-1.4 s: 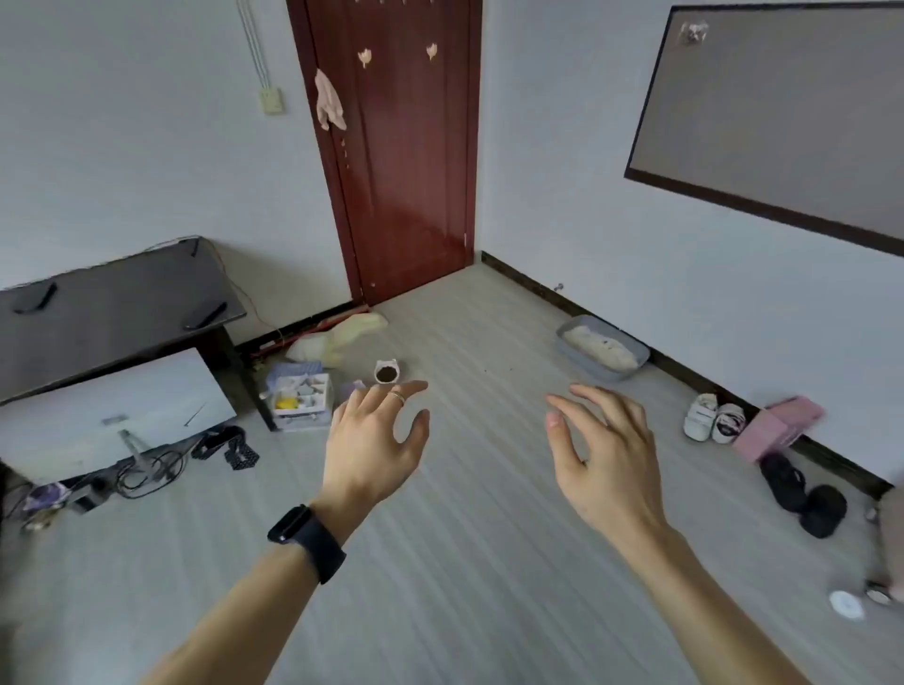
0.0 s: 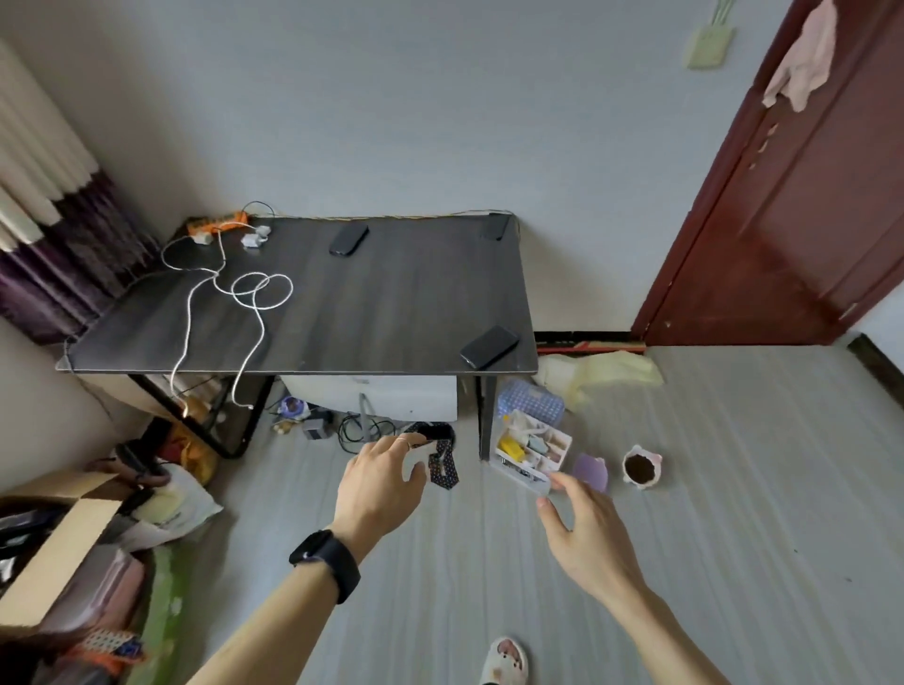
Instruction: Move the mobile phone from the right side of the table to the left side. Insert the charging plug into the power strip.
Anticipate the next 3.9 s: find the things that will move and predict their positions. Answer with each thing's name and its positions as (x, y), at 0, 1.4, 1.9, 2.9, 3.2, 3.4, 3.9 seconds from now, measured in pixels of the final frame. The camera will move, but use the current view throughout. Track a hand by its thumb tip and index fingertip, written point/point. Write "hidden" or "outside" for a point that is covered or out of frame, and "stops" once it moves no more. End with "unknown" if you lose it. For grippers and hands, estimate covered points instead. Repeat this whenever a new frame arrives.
black smartphone with silver edge: (489, 347) (488, 339) (437, 314) (115, 333) (92, 334) (96, 328) (119, 327)
left hand: (418, 459)/(420, 432) (400, 351)/(407, 333) (394, 306)/(395, 307) (104, 334)/(101, 325) (82, 333)/(80, 327) (85, 326)/(84, 317) (105, 328)/(111, 320)
right hand: (542, 501)/(547, 477) (462, 341)/(495, 355) (434, 321)/(444, 326) (182, 324)/(179, 317) (170, 320)/(174, 316) (177, 314)/(185, 310) (189, 324)/(189, 311)

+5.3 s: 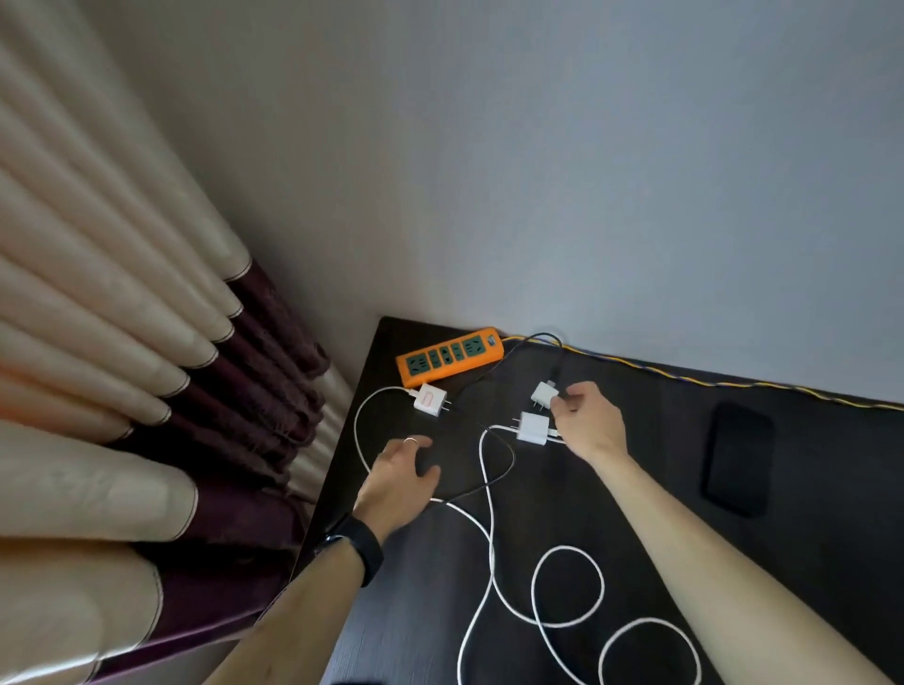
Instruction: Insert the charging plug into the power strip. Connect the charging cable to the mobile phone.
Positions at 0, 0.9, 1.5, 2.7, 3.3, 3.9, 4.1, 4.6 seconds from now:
small white charging plug with black lead: (545, 394) (480, 357) (461, 331) (437, 333) stops
black multi-head charging cable: (487, 483) (466, 476) (471, 464) (471, 480) (465, 488) (365, 556) (347, 590) outside
orange power strip: (449, 356) (446, 356) (455, 347) (441, 346) (439, 346) (468, 345) stops
left hand: (435, 466)/(429, 440) (401, 382)/(394, 352) (414, 348)/(417, 316) (411, 357)/(415, 326) (412, 357)/(417, 322) (344, 581)/(337, 575) (315, 614)/(322, 609) outside
right hand: (557, 398)/(567, 394) (471, 356)/(473, 351) (454, 342)/(459, 320) (432, 342)/(429, 317) (433, 341)/(436, 325) (407, 511)/(405, 501) (331, 616)/(331, 640) (271, 665)/outside

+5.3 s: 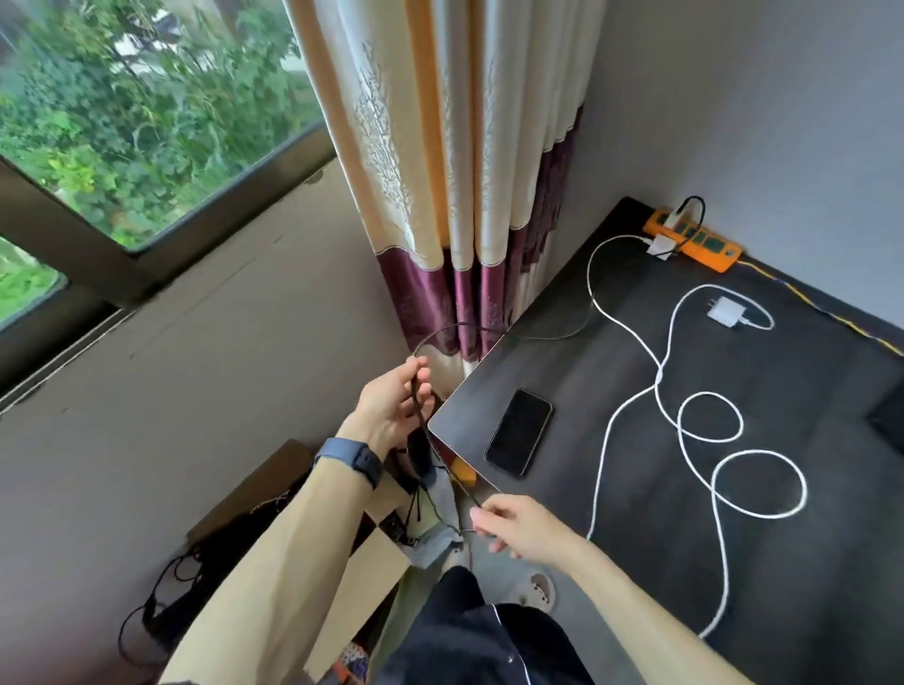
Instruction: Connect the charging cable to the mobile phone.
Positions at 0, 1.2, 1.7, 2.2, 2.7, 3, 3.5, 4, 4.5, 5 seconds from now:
black multi-head charging cable: (441, 452) (462, 510) (443, 481) (449, 531) (462, 528) (482, 495) (471, 510) (473, 511) (442, 511) (454, 512)
left hand: (417, 361)/(429, 363) (455, 515)/(471, 501) (363, 418)/(365, 414) (428, 517)/(420, 525) (443, 543)/(446, 529) (467, 525)/(458, 531) (462, 541)/(443, 551) (484, 502)/(478, 505) (435, 451)/(438, 454) (460, 474)/(459, 480)
right hand: (473, 509)/(477, 534) (479, 522)/(473, 544) (518, 565)/(522, 589) (467, 562)/(487, 579) (476, 529)/(470, 516) (523, 517)/(567, 480) (492, 481)/(487, 471) (485, 470)/(482, 485) (495, 499)/(494, 503) (505, 440)/(554, 452)

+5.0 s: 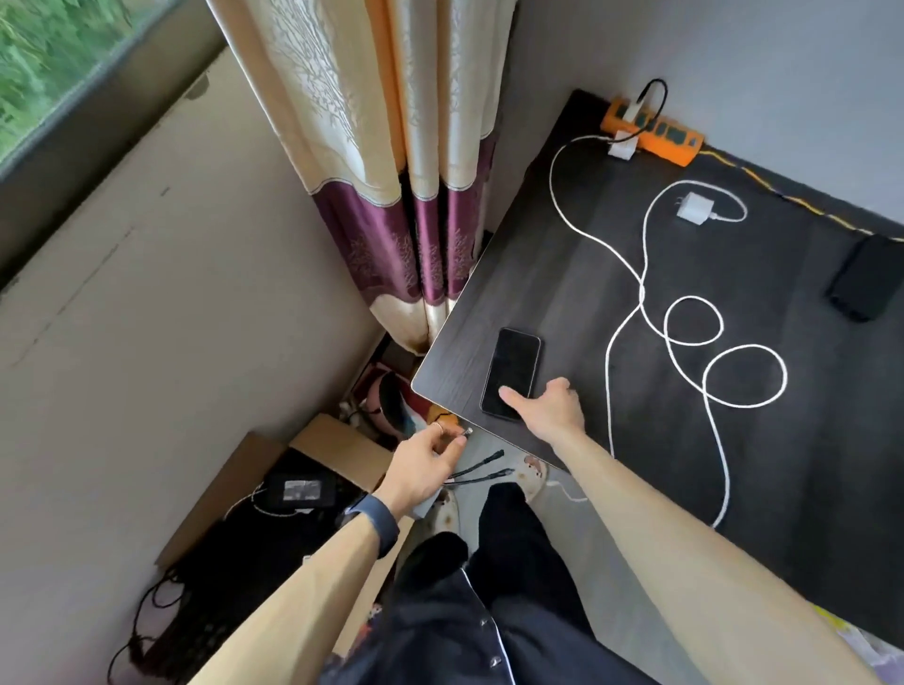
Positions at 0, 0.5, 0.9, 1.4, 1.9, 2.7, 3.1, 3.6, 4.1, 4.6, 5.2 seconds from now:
black smartphone with silver edge: (511, 373) (508, 375) (524, 407) (540, 408) (543, 402) (551, 384) (527, 396) (494, 377) (466, 355) stops
black multi-head charging cable: (466, 476) (472, 460) (468, 496) (469, 514) (468, 521) (465, 489) (477, 487) (475, 475) (489, 406) stops
left hand: (464, 436)/(463, 441) (465, 432)/(468, 431) (488, 432)/(486, 436) (504, 442)/(501, 450) (499, 442)/(495, 456) (493, 427)/(486, 438) (492, 453)/(475, 396) (502, 425)/(462, 371) (485, 386)/(438, 357) (490, 381)/(446, 344) (491, 386)/(444, 345)
right hand: (501, 388)/(550, 387) (500, 378)/(509, 387) (522, 411)/(515, 424) (534, 418)/(521, 427) (528, 414)/(521, 424) (531, 404)/(535, 409) (507, 419)/(508, 419) (493, 403)/(483, 403) (548, 450)/(565, 403) stops

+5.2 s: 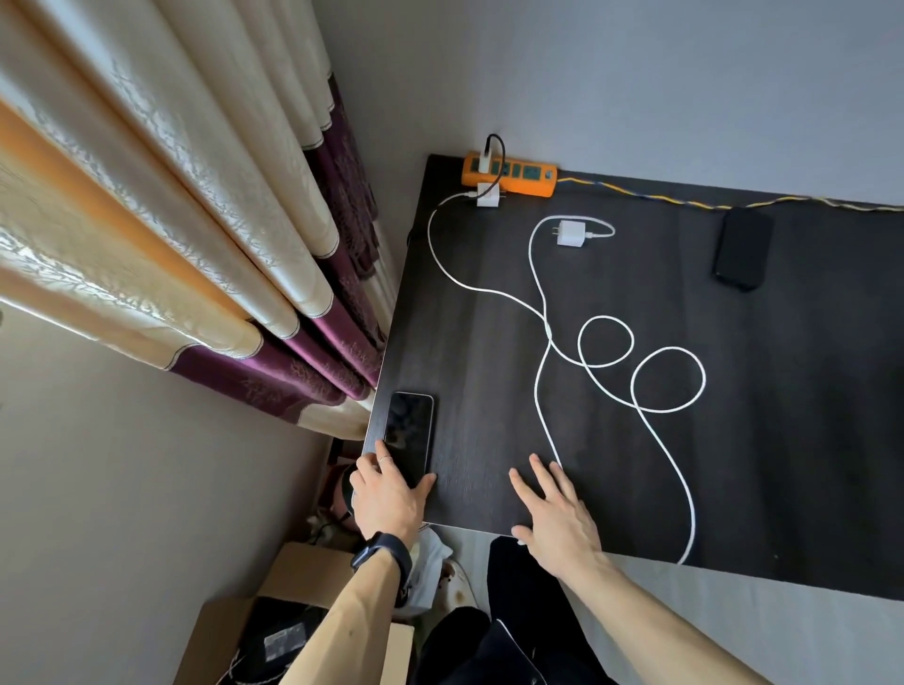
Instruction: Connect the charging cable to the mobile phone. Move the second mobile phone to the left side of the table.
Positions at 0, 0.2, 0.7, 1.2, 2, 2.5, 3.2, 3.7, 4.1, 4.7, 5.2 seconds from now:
black smartphone in dark case: (743, 249) (743, 249) (743, 249) (743, 249) (736, 245) (794, 326) (584, 463) (505, 475) (487, 447) (486, 448) (475, 454)
left hand: (434, 473)/(376, 444) (436, 475)/(376, 438) (541, 470)/(528, 428) (746, 409)/(727, 373) (770, 283)/(739, 249) (857, 316)/(815, 334) (568, 490)/(561, 450) (487, 515)/(489, 472) (472, 481)/(470, 440) (464, 483)/(467, 447) (514, 409)/(506, 386)
right hand: (515, 523)/(515, 464) (515, 521)/(515, 463) (611, 491)/(607, 459) (841, 436)/(839, 413) (812, 394)/(830, 351) (837, 357)/(837, 358) (625, 457)/(635, 422) (588, 496)/(595, 462) (609, 533)/(610, 479) (609, 533)/(609, 482) (615, 462)/(607, 444)

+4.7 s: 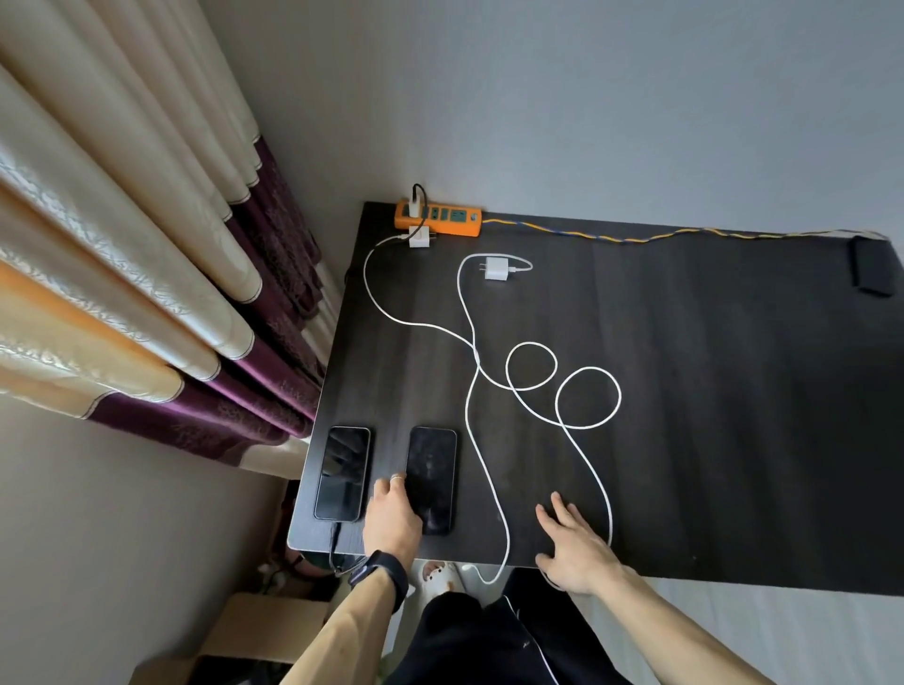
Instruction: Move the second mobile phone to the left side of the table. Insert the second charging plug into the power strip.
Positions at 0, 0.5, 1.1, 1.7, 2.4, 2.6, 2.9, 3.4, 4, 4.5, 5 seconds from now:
white charger with white cable: (496, 268) (496, 268) (496, 268) (513, 252) (482, 260) (466, 254) (469, 248) (437, 205) (425, 212) (425, 216) (434, 214)
left hand: (397, 514)/(402, 478) (440, 437)/(435, 416) (485, 292)/(470, 263) (484, 242)/(479, 257) (482, 247)/(482, 237) (480, 252)/(471, 231) (482, 240)/(474, 221) (441, 193)/(439, 169) (427, 199)/(431, 179) (426, 204)/(428, 186) (441, 200)/(436, 191)
right hand: (538, 551)/(539, 501) (533, 480)/(529, 464) (546, 271)/(542, 290) (523, 248)/(521, 243) (517, 296)/(512, 295) (509, 267)/(507, 268) (478, 230)/(476, 234) (492, 271)/(505, 247) (492, 280)/(504, 248) stops

